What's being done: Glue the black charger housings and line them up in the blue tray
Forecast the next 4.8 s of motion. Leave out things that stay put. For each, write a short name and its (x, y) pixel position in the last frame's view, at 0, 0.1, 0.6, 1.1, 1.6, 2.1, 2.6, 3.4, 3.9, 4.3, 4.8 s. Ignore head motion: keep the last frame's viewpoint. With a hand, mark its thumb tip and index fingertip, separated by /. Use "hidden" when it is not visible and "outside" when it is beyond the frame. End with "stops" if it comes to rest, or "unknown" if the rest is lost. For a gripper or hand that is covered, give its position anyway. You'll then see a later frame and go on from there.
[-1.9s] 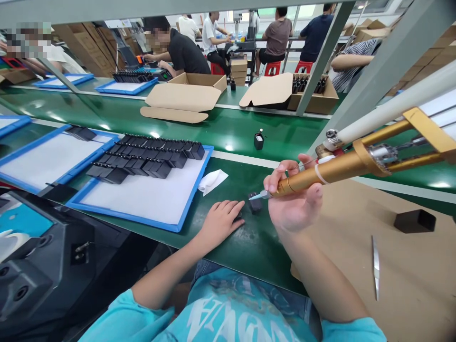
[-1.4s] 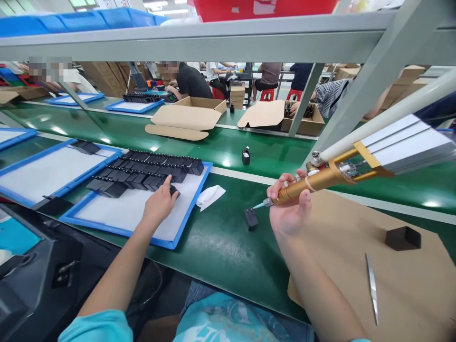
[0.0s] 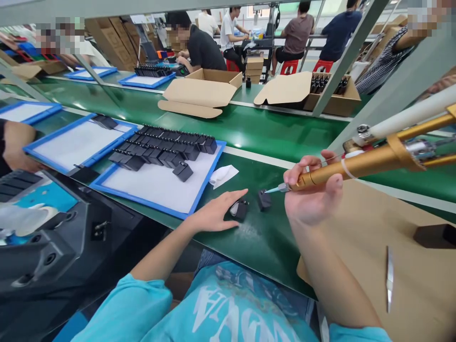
gold glue dispenser gun: (360, 164) (359, 164) (358, 169) (354, 179) (356, 179) (353, 180) (354, 180) (357, 174) (358, 174) (356, 172) (357, 169)
black charger housing: (239, 210) (240, 212) (246, 211) (238, 205) (238, 205) (248, 204) (254, 202) (237, 206) (241, 208) (245, 210) (187, 171)
left hand: (239, 222)/(249, 192) (245, 222)/(248, 189) (252, 218)/(248, 204) (246, 210)/(245, 198) (247, 212)/(246, 198) (257, 212)/(256, 196) (262, 211)/(261, 194) (242, 200)/(248, 193) (251, 210)/(251, 205) (248, 215)/(251, 195) (195, 173)/(190, 160)
right hand: (338, 172)/(325, 155) (337, 172)/(324, 155) (336, 179)/(313, 161) (335, 190)/(304, 174) (339, 190)/(306, 174) (334, 193)/(310, 171) (334, 194)/(311, 171) (332, 186)/(316, 163) (330, 184)/(316, 161) (331, 185)/(316, 161) (330, 179)/(318, 158)

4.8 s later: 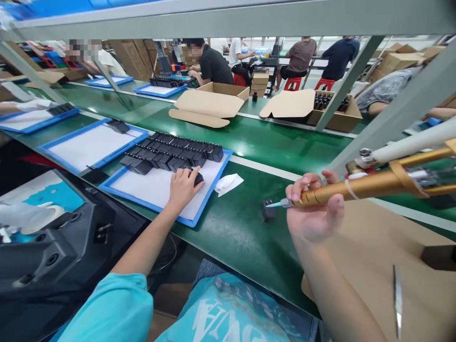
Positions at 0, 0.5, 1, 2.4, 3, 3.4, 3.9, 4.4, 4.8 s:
gold glue dispenser gun: (365, 187) (374, 183) (369, 181) (370, 188) (372, 187) (368, 189) (366, 192) (369, 189) (348, 193)
black charger housing: (269, 210) (271, 209) (257, 210) (259, 210) (259, 208) (263, 205) (272, 209) (259, 210) (248, 216)
left hand: (202, 180)/(198, 167) (275, 223)/(274, 199) (261, 213)/(264, 207) (258, 216)/(259, 203) (258, 216)/(259, 202) (263, 214)/(263, 200) (270, 219)/(268, 203) (259, 219)/(259, 203) (257, 216)/(259, 202)
right hand: (339, 195)/(326, 174) (341, 190)/(330, 172) (342, 187)/(330, 172) (341, 195)/(324, 179) (343, 194)/(325, 180) (346, 199)/(328, 178) (340, 202)/(321, 189) (342, 201)/(326, 176) (341, 199)/(326, 176)

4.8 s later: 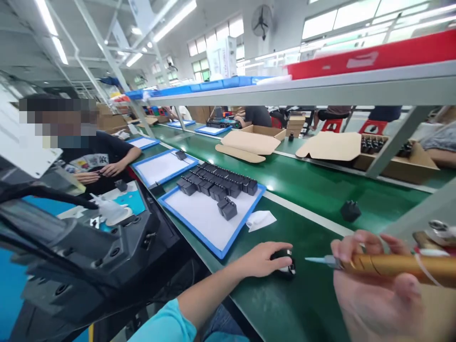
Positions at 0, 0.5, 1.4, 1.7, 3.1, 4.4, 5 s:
gold glue dispenser gun: (420, 270) (438, 270) (442, 271) (433, 273) (384, 267) (455, 262) outside
black charger housing: (224, 204) (224, 204) (224, 204) (226, 204) (194, 214) hidden (234, 194)
black charger housing: (284, 262) (287, 268) (247, 220) (236, 213) (215, 213) hidden (240, 200)
black charger housing: (229, 211) (229, 211) (229, 211) (231, 209) (207, 213) hidden (238, 197)
black charger housing: (350, 211) (350, 211) (350, 211) (350, 211) (350, 211) (257, 174) (281, 250)
left hand: (292, 265)/(294, 249) (301, 282)/(301, 273) (256, 227)/(254, 218) (241, 217)/(237, 198) (185, 206)/(208, 196) (263, 174)/(257, 163) (285, 257)/(293, 240)
right hand: (410, 275)/(385, 240) (401, 271)/(382, 238) (395, 265)/(380, 239) (397, 268)/(385, 241) (399, 263)/(391, 241) (400, 249)/(396, 231) (399, 246)/(402, 231)

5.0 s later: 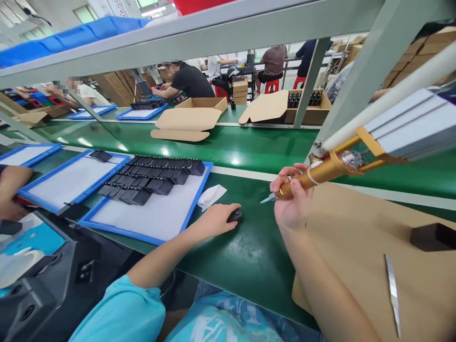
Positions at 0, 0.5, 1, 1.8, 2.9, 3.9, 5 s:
gold glue dispenser gun: (324, 171) (319, 172) (320, 173) (311, 183) (309, 186) (309, 183) (311, 181)
black charger housing: (234, 216) (241, 220) (238, 221) (236, 216) (250, 217) (238, 221) (241, 225)
left hand: (235, 221)/(241, 203) (243, 214)/(247, 210) (234, 216)/(236, 206) (239, 222)/(238, 206) (254, 225)/(250, 209) (239, 212)/(244, 207) (241, 228)/(246, 211)
right hand: (293, 180)/(296, 167) (290, 180)/(293, 169) (287, 182)/(292, 170) (286, 194)/(279, 182) (288, 200)/(280, 187) (287, 195)/(285, 176) (285, 192)/(285, 174)

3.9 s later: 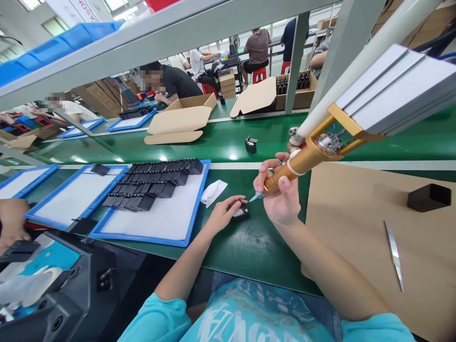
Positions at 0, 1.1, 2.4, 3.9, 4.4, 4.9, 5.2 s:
gold glue dispenser gun: (301, 161) (303, 160) (303, 158) (311, 155) (309, 161) (306, 161) (303, 163)
black charger housing: (241, 211) (245, 214) (175, 197) stops
black charger housing: (251, 145) (251, 145) (221, 142) (237, 211) (229, 202) stops
left hand: (241, 202)/(246, 197) (245, 218)/(248, 202) (228, 149)/(221, 141) (254, 217)/(254, 202) (246, 206)/(244, 195) stops
right hand: (282, 176)/(278, 159) (279, 173)/(278, 158) (282, 169)/(282, 157) (286, 167)/(283, 154) (284, 172)/(280, 159) stops

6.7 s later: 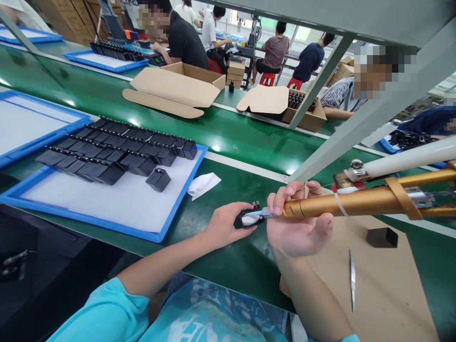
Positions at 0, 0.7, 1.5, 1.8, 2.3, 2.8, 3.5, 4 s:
gold glue dispenser gun: (356, 202) (353, 197) (344, 193) (343, 194) (343, 193) stops
black charger housing: (247, 219) (243, 210) (238, 206) (240, 219) (239, 217) hidden hidden (228, 204)
left hand: (254, 225)/(253, 208) (249, 218)/(246, 203) (241, 210)/(250, 201) (244, 218)/(255, 203) (244, 218)/(248, 216) (248, 218)/(250, 220) (247, 221)/(247, 217) (233, 197)/(233, 188)
right hand: (330, 210)/(311, 186) (328, 207)/(310, 184) (319, 200)/(310, 182) (317, 199)/(309, 182) (318, 196)/(309, 181) (315, 195)/(308, 180) (316, 194)/(309, 178) (313, 191)/(311, 179)

